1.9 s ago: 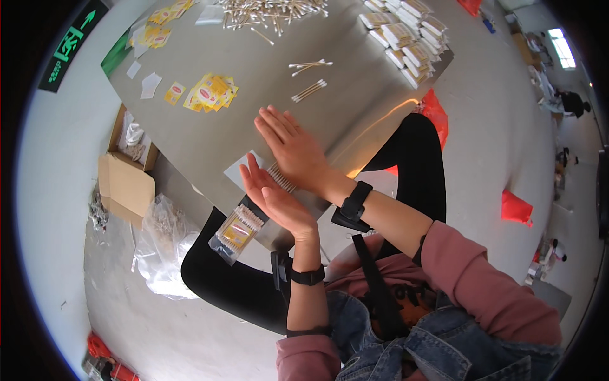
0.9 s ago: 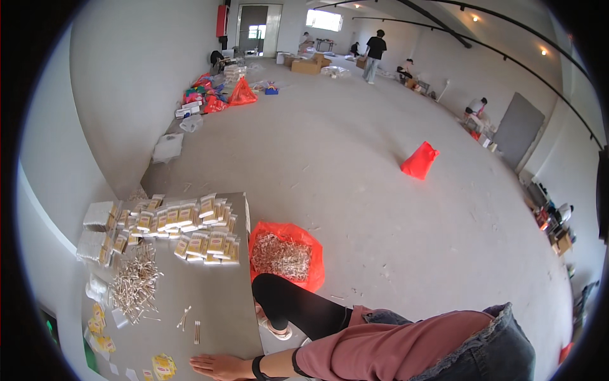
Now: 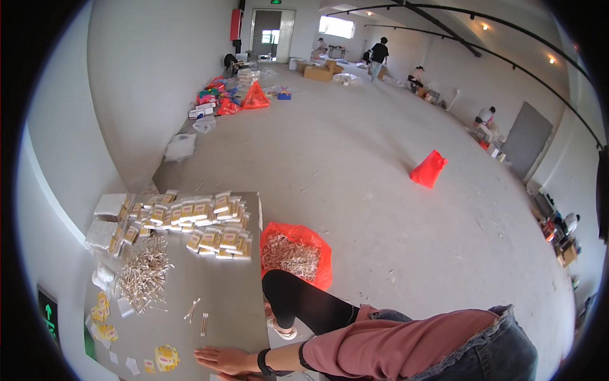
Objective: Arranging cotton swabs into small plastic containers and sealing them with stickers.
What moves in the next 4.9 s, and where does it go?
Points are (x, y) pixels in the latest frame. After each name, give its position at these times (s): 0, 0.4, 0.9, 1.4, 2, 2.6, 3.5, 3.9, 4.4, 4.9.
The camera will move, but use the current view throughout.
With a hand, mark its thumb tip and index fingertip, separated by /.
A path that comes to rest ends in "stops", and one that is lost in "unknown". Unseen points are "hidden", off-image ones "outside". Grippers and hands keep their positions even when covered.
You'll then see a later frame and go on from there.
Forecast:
row of cotton swabs: hidden hidden hidden hidden (243, 373) outside outside outside stops
left hand: (244, 368)/(218, 374) (241, 372)/(217, 374) (227, 374)/(210, 374) outside/(215, 377) outside outside stops
right hand: (215, 370)/(197, 358) (215, 370)/(197, 359) (215, 370)/(197, 360) (223, 373)/(203, 361) (222, 360)/(201, 356) (223, 378)/(203, 374) outside stops

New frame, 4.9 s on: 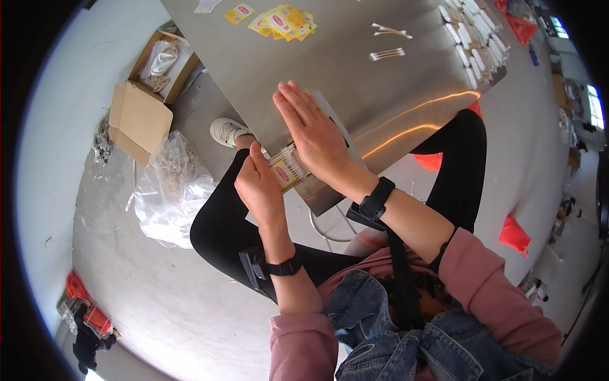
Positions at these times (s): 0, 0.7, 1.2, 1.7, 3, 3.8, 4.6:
left hand: (255, 142)/(265, 166) (257, 142)/(266, 165) (258, 142)/(266, 161) (242, 150)/(258, 173) (234, 169)/(256, 179) stops
right hand: (289, 124)/(280, 95) (291, 123)/(280, 96) (273, 135)/(266, 109) (317, 118)/(289, 100) (300, 150)/(292, 140) (305, 159)/(297, 148) (313, 157)/(297, 138)

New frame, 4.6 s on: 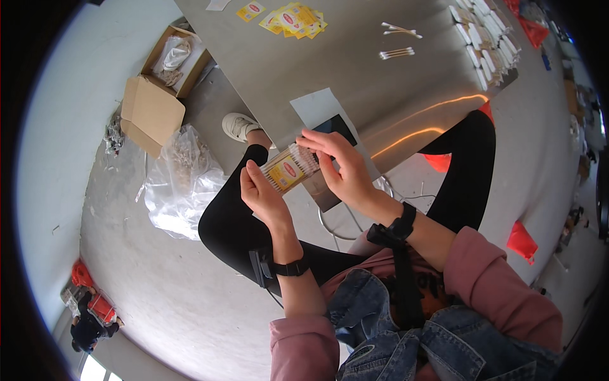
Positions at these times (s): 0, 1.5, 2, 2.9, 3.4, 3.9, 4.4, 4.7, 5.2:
clear swab bag with yellow label: (288, 169) (292, 168) (291, 172) (283, 181) (253, 245) (364, 159) (366, 165) (360, 164) (368, 164)
left hand: (246, 160)/(265, 176) (304, 179)/(286, 148) (306, 180)/(285, 148) (291, 152)/(278, 154) (246, 226)/(243, 222) (360, 155)/(359, 147) (358, 159)/(358, 152) (359, 163)/(353, 150) (363, 166)/(363, 153)
right hand: (321, 153)/(305, 134) (303, 148)/(287, 120) (302, 152)/(284, 126) (301, 162)/(281, 170) (265, 225)/(247, 233) (373, 150)/(357, 140) (370, 153)/(358, 148) (368, 157)/(356, 146) (377, 159)/(375, 156)

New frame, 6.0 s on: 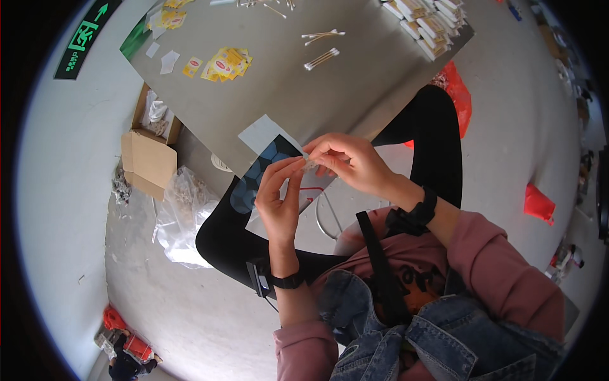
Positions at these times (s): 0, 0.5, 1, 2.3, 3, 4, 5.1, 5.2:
clear swab bag with yellow label: (309, 165) (305, 169) (311, 163) (312, 162) (308, 158) (319, 157) (314, 167) (317, 174)
left hand: (301, 171)/(300, 162) (305, 172)/(302, 162) (306, 167)/(303, 157) (306, 180)/(303, 170) (311, 166)/(300, 149) (315, 165)/(311, 151) (308, 178)/(304, 173) (309, 178)/(306, 174)
right hand: (320, 159)/(314, 158) (319, 161)/(315, 158) (317, 156)/(315, 156) (326, 162)/(325, 162) (324, 147)/(322, 145) (323, 154)/(321, 150) (323, 161)/(323, 159) (328, 168)/(327, 166)

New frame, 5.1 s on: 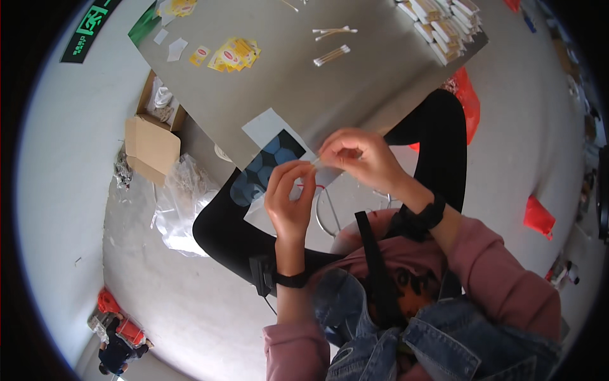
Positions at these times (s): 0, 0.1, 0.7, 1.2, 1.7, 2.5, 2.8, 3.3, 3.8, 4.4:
clear swab bag with yellow label: (317, 166) (320, 173) (319, 171) (324, 188) (340, 216) (358, 235) (357, 235) (346, 220) (338, 194) (317, 169)
left hand: (310, 177)/(306, 172) (311, 176)/(308, 173) (309, 174)/(306, 171) (301, 177)/(296, 173) (319, 187)/(323, 185) (336, 194)/(357, 194) (337, 196)/(362, 194) (324, 190)/(347, 186) (313, 187)/(312, 186) (317, 181)/(296, 159)
right hand: (327, 160)/(327, 159) (332, 168)/(330, 166) (332, 161)/(331, 160) (331, 163)/(327, 161) (343, 175)/(330, 163) (352, 244)/(333, 238) (353, 242)/(332, 237) (350, 238)/(331, 205) (364, 181)/(350, 137) (335, 164)/(330, 159)

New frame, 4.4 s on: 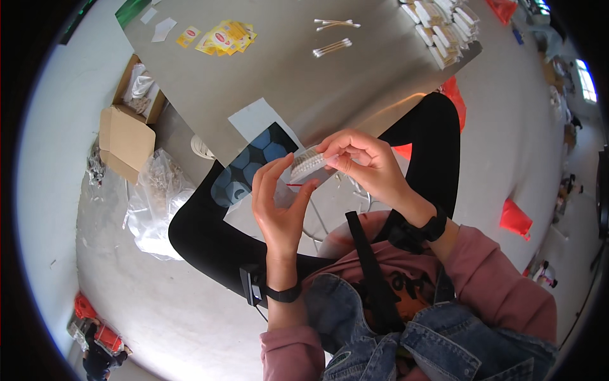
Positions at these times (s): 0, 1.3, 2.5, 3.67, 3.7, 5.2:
left hand: (309, 179)/(288, 155) (321, 184)/(310, 166) (321, 179)/(314, 165) (320, 179)/(312, 163) (318, 178)/(311, 162) (293, 170)/(285, 161)
right hand: (331, 161)/(326, 155) (329, 175)/(324, 160) (332, 171)/(337, 160) (328, 177)/(332, 152) (328, 176)/(331, 147) (328, 150)/(321, 145)

